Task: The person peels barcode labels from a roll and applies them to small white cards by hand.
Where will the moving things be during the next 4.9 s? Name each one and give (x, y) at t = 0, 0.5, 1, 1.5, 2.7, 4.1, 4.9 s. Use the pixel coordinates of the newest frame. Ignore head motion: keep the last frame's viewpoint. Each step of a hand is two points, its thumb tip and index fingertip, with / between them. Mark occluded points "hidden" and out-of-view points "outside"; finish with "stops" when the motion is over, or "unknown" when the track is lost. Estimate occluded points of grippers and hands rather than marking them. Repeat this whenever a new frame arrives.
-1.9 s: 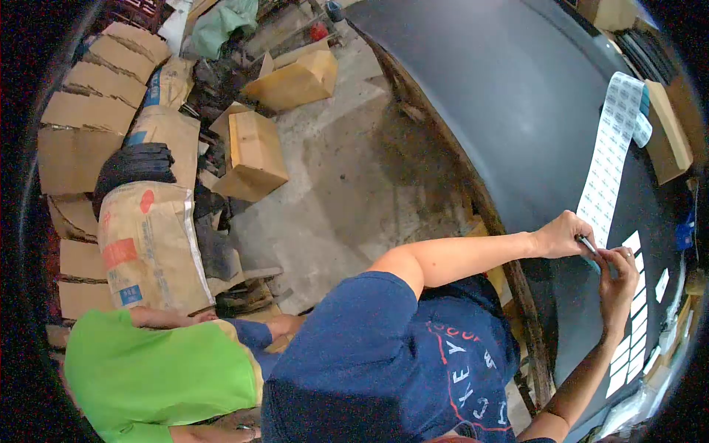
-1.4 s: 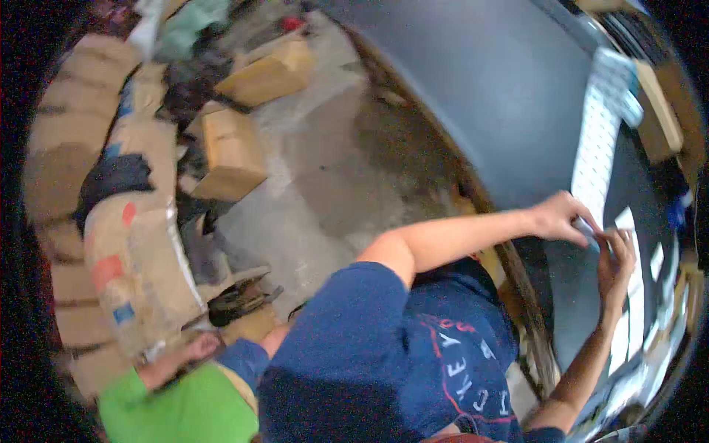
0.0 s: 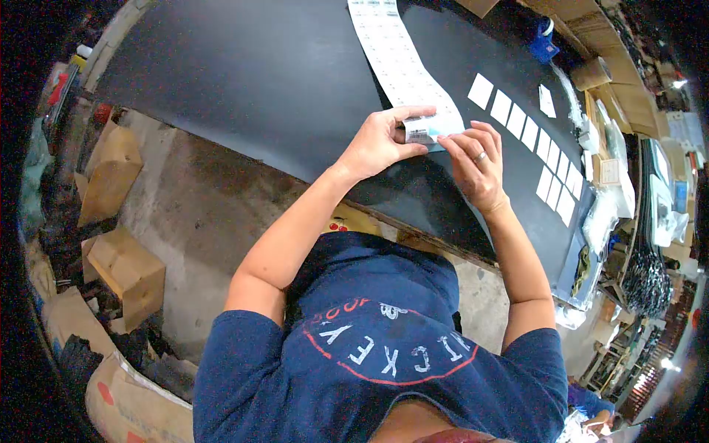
small white card: (481, 91) (481, 91) (481, 91) (481, 91) (520, 77) (509, 183) (509, 183)
small barcode sticker: (436, 138) (447, 145) (487, 87) (484, 90) (519, 78) (510, 183) (510, 183)
right hand: (453, 155)/(444, 136) (459, 160)/(450, 146) (494, 83)/(494, 82) (487, 86)/(488, 84) (527, 86)/(525, 77) (516, 190)/(541, 167) (483, 196)/(514, 174)

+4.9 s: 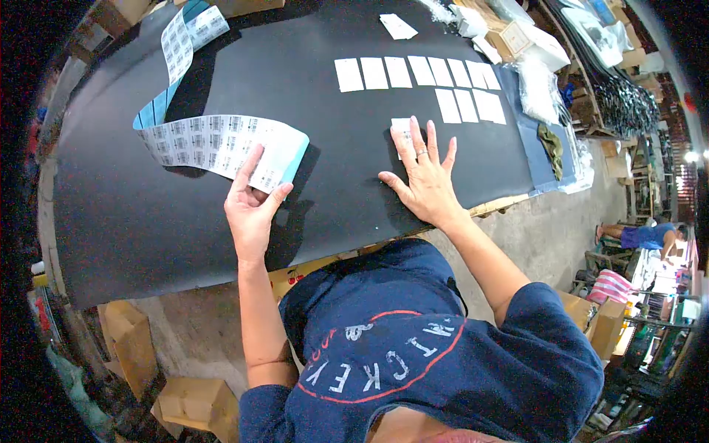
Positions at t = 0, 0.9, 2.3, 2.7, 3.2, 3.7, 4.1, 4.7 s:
long strip of barcode labels with blue backing: (211, 141) (212, 145) (192, 172) (188, 179) (195, 175) (191, 180) (187, 161) (177, 177)
left hand: (289, 185)/(260, 145) (285, 182)/(256, 146) (256, 207)/(240, 183) (251, 210)/(248, 195) (257, 211)/(256, 192) (258, 205)/(257, 188) (234, 203)/(242, 175) (236, 203)/(221, 182)
right hand: (382, 176)/(399, 130) (416, 156)/(432, 119) (274, 179)/(260, 137) (273, 197)/(252, 179) (271, 203)/(255, 202) (272, 201)/(263, 200) (278, 198)/(262, 200) (293, 209)/(275, 219)

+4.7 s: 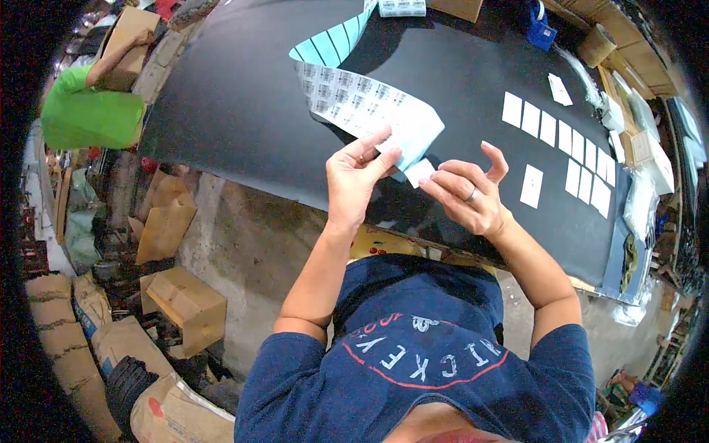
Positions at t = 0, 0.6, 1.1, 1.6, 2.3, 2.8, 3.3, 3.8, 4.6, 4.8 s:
long strip of barcode labels with blue backing: (354, 101) (333, 104) (334, 102) (334, 102) (338, 103) (341, 104) (342, 103) (341, 103) (335, 105) (332, 104)
small white card: (512, 110) (512, 110) (512, 110) (512, 110) (535, 180) (532, 185) stops
small barcode sticker: (419, 172) (517, 106) (514, 107) (513, 108) (538, 179) (534, 183) stops
left hand: (396, 152)/(387, 129) (372, 155)/(362, 132) (374, 155)/(363, 132) (375, 155)/(363, 132) (377, 156)/(365, 131) (377, 156)/(364, 132) (377, 157)/(365, 132) (377, 155)/(365, 131) (364, 158)/(357, 132) (368, 152)/(361, 131)
right hand: (440, 184)/(426, 182) (518, 104)/(518, 100) (515, 107)/(516, 103) (513, 106)/(514, 101) (539, 179)/(539, 173) (534, 184)/(536, 173) (518, 200)/(545, 171) (503, 203)/(533, 174) (506, 212)/(535, 183) (508, 209)/(532, 183)

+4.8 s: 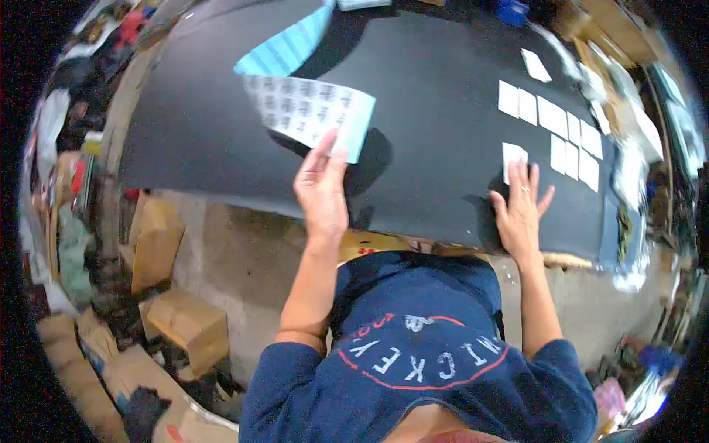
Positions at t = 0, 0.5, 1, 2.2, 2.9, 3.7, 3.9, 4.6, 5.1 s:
long strip of barcode labels with blue backing: (297, 107) (331, 105) (373, 101) (365, 92) stops
small barcode sticker: hidden (392, 157) (427, 163) (415, 164) (414, 166) stops
left hand: (340, 153)/(330, 132) (352, 190)/(328, 145) (398, 191)/(386, 142) (391, 179)/(387, 153) (391, 178)/(389, 165) (393, 178)/(394, 164) (393, 177)/(394, 163) (399, 177)/(400, 164) (405, 177)/(406, 160)
right hand: (493, 194)/(516, 164) (394, 156)/(394, 102) (418, 191)/(414, 151) (406, 172)/(407, 162) (406, 174)/(407, 167) (405, 175)/(407, 167) (405, 175)/(407, 166) (420, 174)/(418, 163) (434, 174)/(426, 169)

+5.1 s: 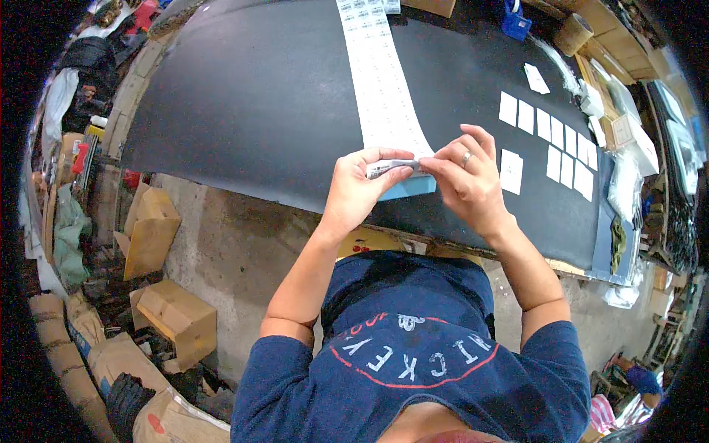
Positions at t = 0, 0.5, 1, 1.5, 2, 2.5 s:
small barcode sticker: (422, 165) (432, 170) (435, 165) (441, 176) (517, 105) (512, 108)
left hand: (409, 173)/(411, 157) (419, 181)/(417, 154) (422, 191)/(415, 148) (415, 188)/(409, 148) (403, 197)/(395, 157) (405, 195)/(397, 155)
right hand: (436, 171)/(429, 164) (445, 175)/(433, 167) (453, 171)/(439, 162) (455, 190)/(441, 179) (517, 100)/(516, 97) (510, 105)/(509, 102)

